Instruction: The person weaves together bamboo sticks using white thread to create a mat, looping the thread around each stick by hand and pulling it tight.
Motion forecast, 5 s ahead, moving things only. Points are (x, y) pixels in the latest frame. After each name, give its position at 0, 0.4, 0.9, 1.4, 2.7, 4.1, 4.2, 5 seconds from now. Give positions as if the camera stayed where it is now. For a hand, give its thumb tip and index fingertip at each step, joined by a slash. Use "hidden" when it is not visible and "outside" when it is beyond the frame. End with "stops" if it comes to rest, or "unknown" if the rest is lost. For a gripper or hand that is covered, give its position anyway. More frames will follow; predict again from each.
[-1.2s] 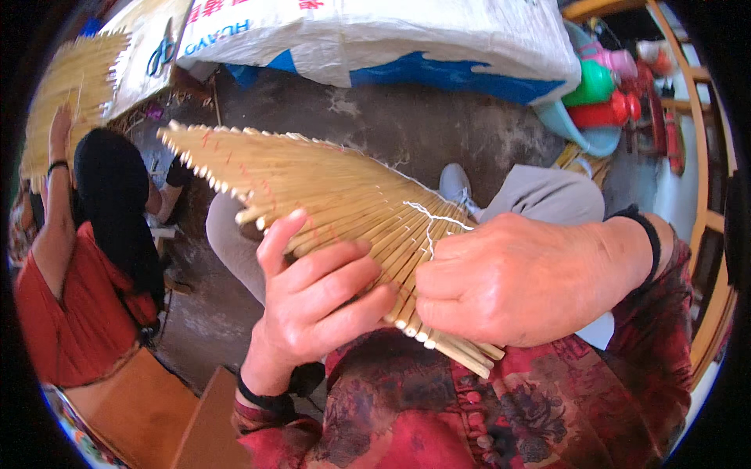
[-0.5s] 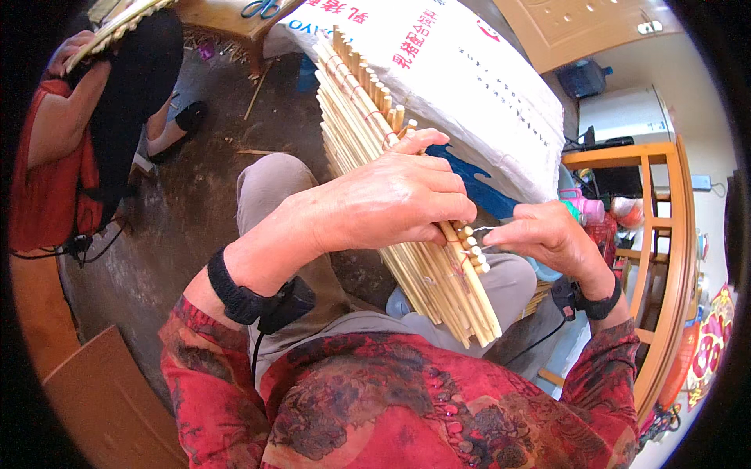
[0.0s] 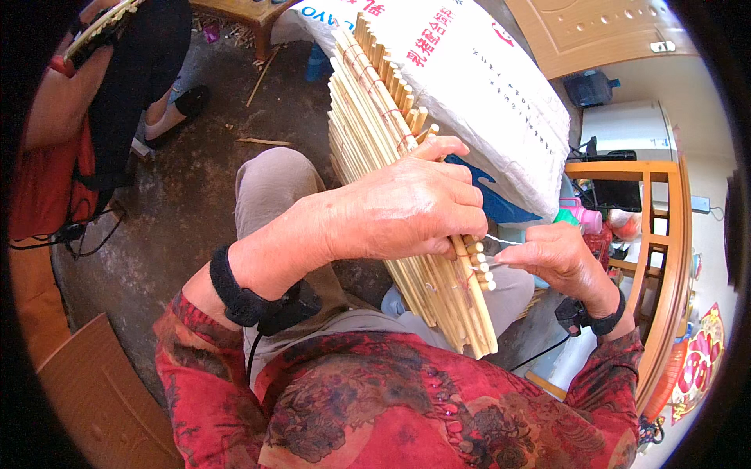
bamboo stick mat: (413, 263) (409, 268) (406, 271) (404, 269) (425, 155) (440, 199) (441, 201) (449, 205)
white thread: (500, 240) (497, 245) (496, 244) (496, 246) (531, 214) (460, 241) (464, 244) (504, 269)
left hand: (451, 247)/(472, 236) (444, 254)/(463, 242) (445, 252)/(461, 243) (447, 248)/(462, 240) (492, 198)/(515, 199) (420, 284)/(442, 290) (421, 285)/(443, 292) (423, 271)/(450, 281)
right hand: (515, 267)/(502, 258) (509, 271)/(494, 264) (505, 275)/(493, 269) (498, 274)/(493, 269) (524, 237)/(520, 228) (466, 303)/(460, 294) (468, 305)/(464, 295) (514, 277)/(524, 258)

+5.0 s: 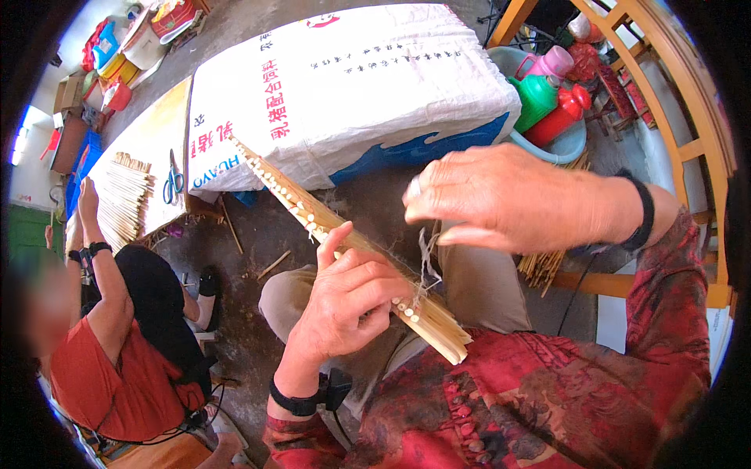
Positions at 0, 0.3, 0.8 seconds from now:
bamboo stick mat: (356, 242) (350, 241) (345, 231)
white thread: (426, 258) (400, 269) hidden
left hand: (383, 300)/(403, 295) (379, 305)/(395, 300) (390, 319)/(413, 318)
right hand: (447, 252)/(440, 229) (421, 302)/(420, 288) (443, 312)/(442, 300)

